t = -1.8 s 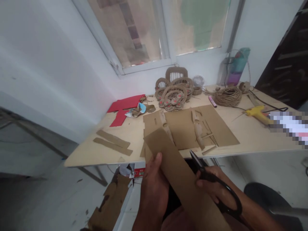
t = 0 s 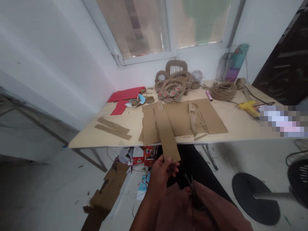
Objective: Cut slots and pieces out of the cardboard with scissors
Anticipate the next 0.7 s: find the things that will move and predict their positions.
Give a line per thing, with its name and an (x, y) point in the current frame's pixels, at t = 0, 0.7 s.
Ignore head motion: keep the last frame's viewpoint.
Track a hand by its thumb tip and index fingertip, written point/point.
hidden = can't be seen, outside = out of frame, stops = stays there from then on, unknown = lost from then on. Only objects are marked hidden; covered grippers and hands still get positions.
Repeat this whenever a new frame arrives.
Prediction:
black-handled scissors: (193, 191) (204, 194)
right hand: (192, 209)/(188, 190) (192, 200)/(189, 181)

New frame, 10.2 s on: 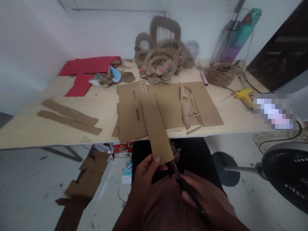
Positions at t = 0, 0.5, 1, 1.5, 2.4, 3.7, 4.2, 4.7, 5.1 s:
black-handled scissors: (185, 187) (186, 183) (187, 179) (186, 178) (185, 177) (188, 180) stops
left hand: (162, 157)/(165, 158) (170, 155)/(172, 162) (171, 155)/(170, 165) (161, 154)/(168, 167) (133, 165)/(130, 158) (168, 152)/(171, 153) (169, 152)/(171, 152) (170, 151)/(173, 159) (170, 152)/(173, 160)
right hand: (179, 196)/(172, 177) (177, 184)/(172, 166) (178, 177)/(169, 166) (178, 178)/(170, 168) (180, 177)/(172, 166) (177, 177)/(170, 165) (177, 177)/(170, 164) (178, 174)/(170, 166) (175, 175)/(169, 164)

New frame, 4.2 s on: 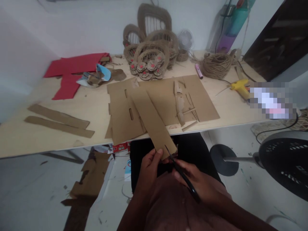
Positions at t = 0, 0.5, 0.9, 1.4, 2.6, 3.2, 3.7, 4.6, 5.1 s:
wide brown cardboard strip: (153, 123) (153, 122) (153, 123) (154, 123) (158, 126) (159, 129) (160, 129) (162, 128) (164, 130)
left hand: (164, 150)/(168, 149) (166, 149)/(169, 156) (165, 150)/(169, 157) (164, 146)/(168, 147) (170, 150)/(174, 150) (166, 144)/(168, 143) (167, 144)/(169, 146) (172, 148)/(173, 150) (172, 147)/(175, 150)
right hand: (172, 175)/(166, 162) (172, 172)/(165, 164) (170, 174)/(164, 162) (174, 177)/(168, 162) (171, 175)/(168, 168) (174, 181)/(173, 179) (175, 178)/(172, 173) (172, 170)/(177, 182) (176, 170)/(179, 184)

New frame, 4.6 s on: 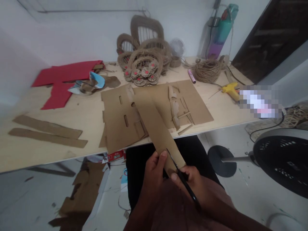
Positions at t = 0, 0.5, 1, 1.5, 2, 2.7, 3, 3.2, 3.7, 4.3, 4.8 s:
wide brown cardboard strip: (158, 133) (160, 134) (156, 131) (155, 132) (154, 126) (155, 128) (154, 127) (153, 127) (154, 130) (156, 131) (153, 129)
left hand: (168, 152)/(170, 154) (168, 152)/(172, 154) (165, 149)/(167, 150) (163, 149)/(165, 147) (164, 151)/(166, 148) (167, 151)/(170, 150) (167, 154)/(171, 153) (166, 154)/(170, 153) (165, 155)/(169, 153) (163, 149)/(167, 149) (164, 150)/(168, 150)
right hand: (169, 175)/(175, 188) (173, 175)/(177, 189) (171, 181)/(174, 178) (172, 187)/(173, 174) (170, 183)/(173, 174) (173, 184)/(176, 181) (172, 181)/(170, 181) (172, 181)/(173, 187) (174, 190)/(171, 191) (181, 193)/(178, 187) (172, 188)/(172, 180)

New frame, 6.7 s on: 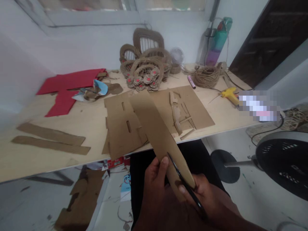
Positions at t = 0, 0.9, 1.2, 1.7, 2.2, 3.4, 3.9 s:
wide brown cardboard strip: (160, 139) (163, 143) (162, 144) (163, 145) (169, 152) stops
left hand: (168, 157)/(173, 157) (167, 152)/(171, 155) (166, 150)/(170, 154) (162, 149)/(166, 152) (172, 156)/(175, 160) (166, 150)/(170, 154) (168, 150)/(171, 153)
right hand: (175, 194)/(180, 196) (177, 196)/(180, 193) (173, 187)/(176, 188) (169, 197)/(181, 196) unknown

